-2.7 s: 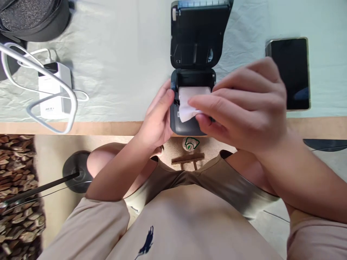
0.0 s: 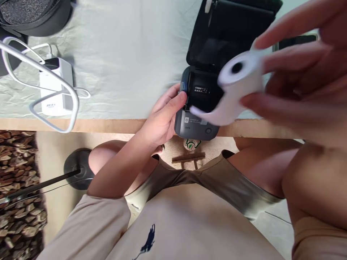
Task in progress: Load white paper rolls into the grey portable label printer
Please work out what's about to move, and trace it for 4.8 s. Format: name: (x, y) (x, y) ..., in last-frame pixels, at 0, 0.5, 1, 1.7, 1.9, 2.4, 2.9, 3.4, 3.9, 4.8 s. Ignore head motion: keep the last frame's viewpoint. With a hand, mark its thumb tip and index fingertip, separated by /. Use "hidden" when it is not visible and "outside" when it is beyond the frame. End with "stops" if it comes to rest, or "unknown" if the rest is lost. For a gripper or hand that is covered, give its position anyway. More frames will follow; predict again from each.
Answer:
grey portable label printer: hidden (202, 99) (200, 97) (203, 99) (202, 99) (203, 100) (205, 100) (203, 103) (206, 103) (206, 105)
thick white paper roll with narrow core: hidden (276, 52) (263, 61) stops
thin white paper roll with wide core: hidden (236, 94) (238, 93) (222, 93) (216, 94) (206, 103) (202, 122) (199, 125) (203, 118) (209, 106)

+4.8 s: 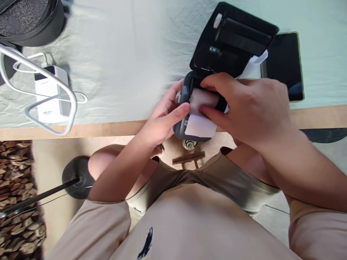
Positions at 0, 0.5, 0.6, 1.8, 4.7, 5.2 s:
grey portable label printer: (200, 103) (193, 98) (193, 97) (196, 96) hidden (198, 103)
thick white paper roll with narrow core: (255, 65) (255, 65) (255, 65) (249, 53) hidden (201, 104)
thin white paper roll with wide core: (203, 103) (263, 60) (281, 47) (228, 93) stops
left hand: (188, 93)/(186, 80) (176, 86)/(183, 90) (173, 86)/(182, 89) (180, 87)/(184, 83) unknown

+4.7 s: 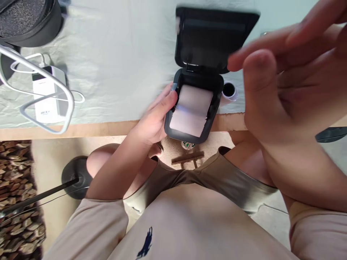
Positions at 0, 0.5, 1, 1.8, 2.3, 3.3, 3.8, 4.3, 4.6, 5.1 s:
grey portable label printer: hidden (195, 102) (192, 97) (181, 89) (187, 95) (192, 99) (189, 101) (190, 98) (193, 98) (196, 102)
thick white paper roll with narrow core: hidden (198, 104) (294, 49) (253, 72) stops
thin white paper roll with wide core: (228, 93) (228, 93) (228, 93) (214, 91) (209, 80) (193, 122) (188, 127) (191, 116) (195, 97) (200, 103)

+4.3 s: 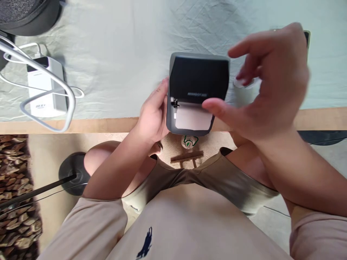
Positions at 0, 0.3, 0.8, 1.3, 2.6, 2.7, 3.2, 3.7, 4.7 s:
grey portable label printer: (194, 95) (197, 95) (201, 100) (188, 88) (195, 94) (195, 96) (195, 96) (193, 95) (195, 100)
thick white paper roll with narrow core: (241, 82) (241, 82) (241, 82) hidden (214, 75) (205, 79) (204, 84) (193, 89) (192, 126)
thin white paper roll with wide core: (194, 114) (199, 95) (204, 101) (252, 55) (234, 89) (232, 92) stops
left hand: (167, 79)/(184, 83) (182, 86)/(191, 84) (191, 91)/(194, 86) (165, 75)/(186, 79) (183, 84)/(186, 79) (183, 87)/(186, 80) (186, 85)/(187, 82) (180, 85)/(183, 84) (187, 100)/(184, 82)
right hand: (187, 114)/(192, 62) (197, 103)/(198, 72) (212, 102)/(203, 82) (228, 67)/(227, 51) (201, 80)/(209, 43) (195, 78)/(187, 64) (210, 85)/(203, 88) (195, 101)/(193, 108) (188, 105)/(187, 68)

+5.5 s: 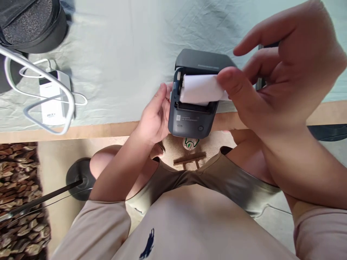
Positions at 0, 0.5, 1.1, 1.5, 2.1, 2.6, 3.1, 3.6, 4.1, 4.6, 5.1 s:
grey portable label printer: (196, 97) (194, 101) (196, 103) (190, 96) (191, 96) (192, 95) (192, 96) (193, 97) (193, 98) (191, 99) (188, 99)
thick white paper roll with narrow core: (200, 90) (195, 98) (198, 103) (218, 86) (247, 62) stops
thin white paper roll with wide core: (225, 93) (225, 93) (225, 93) (225, 93) (225, 93) (229, 103) (231, 106) (236, 102) (275, 111) (263, 111) (186, 89)
left hand: (166, 80)/(179, 83) (179, 87)/(187, 88) (185, 91)/(187, 87) (170, 77)/(181, 86) (174, 81)/(189, 90) (177, 76)/(184, 87) (179, 77)/(182, 87) (180, 75)/(181, 89) (182, 76)/(182, 84) (179, 80)/(182, 91) (180, 84)/(182, 82)
right hand: (211, 77)/(218, 66) (190, 96)/(197, 68) (207, 107)/(197, 92) unknown

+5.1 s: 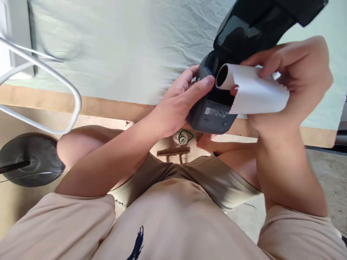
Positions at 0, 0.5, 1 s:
grey portable label printer: (216, 94) (213, 94) (218, 101)
thin white paper roll with wide core: (247, 83) (236, 82) (220, 104)
left hand: (213, 74)/(216, 73) (206, 75)/(211, 69) (215, 116)/(213, 74)
right hand: (231, 76)/(249, 84) (241, 92)/(229, 91) (284, 82)/(335, 3)

